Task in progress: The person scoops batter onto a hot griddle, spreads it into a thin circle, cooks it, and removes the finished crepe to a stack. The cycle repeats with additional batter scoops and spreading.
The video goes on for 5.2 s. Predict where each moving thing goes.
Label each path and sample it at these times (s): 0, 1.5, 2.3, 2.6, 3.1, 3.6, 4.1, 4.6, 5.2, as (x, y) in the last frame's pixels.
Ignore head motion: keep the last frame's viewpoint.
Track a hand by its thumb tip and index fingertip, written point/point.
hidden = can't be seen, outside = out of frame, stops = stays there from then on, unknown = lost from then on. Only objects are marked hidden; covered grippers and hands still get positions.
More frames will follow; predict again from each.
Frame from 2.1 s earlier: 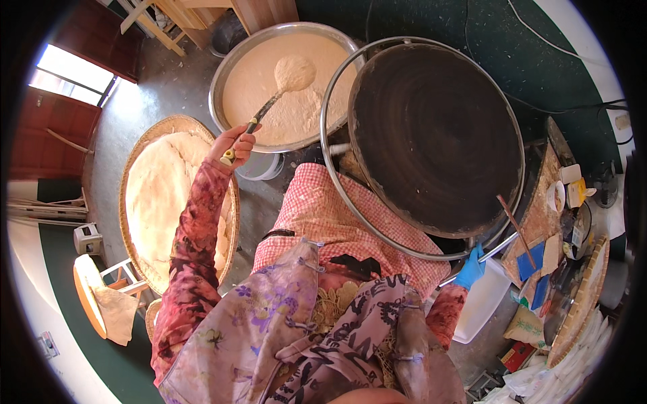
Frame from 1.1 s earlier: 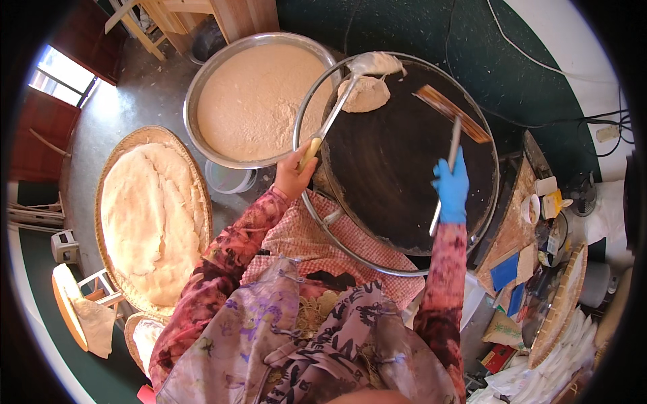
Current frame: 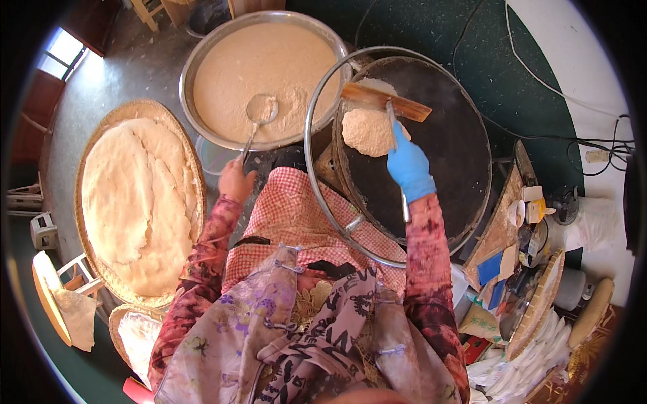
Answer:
T-shaped wooden batter spreader with metal handle: (392, 121) (407, 192) (403, 189) (389, 159) (399, 182) (407, 194) (411, 187) (399, 159) (402, 192)
left hand: (255, 170)/(246, 157) (319, 188)/(318, 195) (313, 180)/(314, 190) (322, 193)/(321, 200) (308, 165)/(310, 173) (316, 178)/(314, 186) (319, 198)/(320, 208) (311, 151)/(309, 164) (318, 182)/(316, 192)
right hand: (397, 152)/(399, 120) (407, 216)/(410, 185) (408, 218)/(408, 186) (399, 201)/(401, 168) (406, 217)/(407, 186) (410, 218)/(411, 187) (409, 217)/(413, 185) (404, 202)/(408, 171) (410, 226)/(411, 194)

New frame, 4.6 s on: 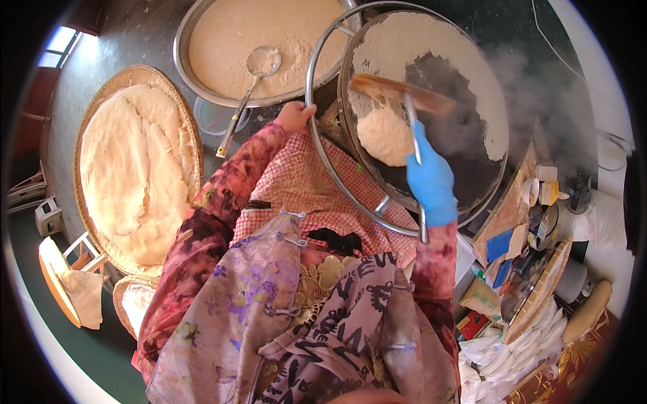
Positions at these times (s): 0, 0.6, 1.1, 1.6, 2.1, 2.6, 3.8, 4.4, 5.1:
T-shaped wooden batter spreader with metal handle: (412, 117) (415, 154) (426, 159) (425, 122) (412, 104) (436, 86) (443, 111) (457, 125) (456, 133)
left hand: (316, 106)/(313, 120) (323, 139)/(321, 149) (313, 137)/(319, 146) (317, 111)/(315, 122) (326, 151)/(331, 161) (301, 114)/(307, 121) (318, 148)/(321, 156) (319, 150)/(320, 160) (309, 133)/(312, 143)
right hand: (417, 165)/(423, 131) (421, 193)/(424, 157) (426, 191)/(429, 156) (426, 158)/(432, 121) (423, 157)/(429, 126) (471, 124)/(462, 101) (456, 149)/(458, 126) (460, 154)/(462, 131) (458, 157)/(458, 134)

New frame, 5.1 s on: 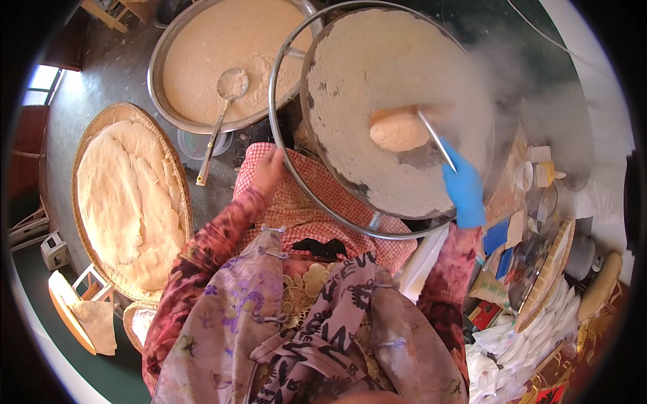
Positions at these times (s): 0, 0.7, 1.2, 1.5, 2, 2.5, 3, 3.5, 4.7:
T-shaped wooden batter spreader with metal handle: (429, 128) (413, 121) (411, 123) (364, 89) (448, 94) (400, 179) (417, 152) (350, 64) (344, 120)
round rotating griddle with metal ring: (396, 114) (396, 113) (396, 115) (395, 112) (394, 113) (395, 118) (398, 113) (397, 111) (429, 137)
left hand: (282, 149)/(288, 159) (281, 136)/(288, 142) (280, 124)/(284, 132) (273, 134)/(281, 139) (300, 182)/(301, 182) (315, 192)/(316, 195) (316, 191)/(317, 195) (298, 161)/(296, 171) (348, 162)/(350, 162)
right hand: (433, 154)/(431, 130) (431, 154)/(428, 130) (428, 155)/(425, 135) (412, 117)/(406, 103) (467, 123)/(462, 108) (398, 221)/(407, 198) (440, 161)/(438, 158) (380, 90)/(380, 91) (485, 242)/(492, 247)

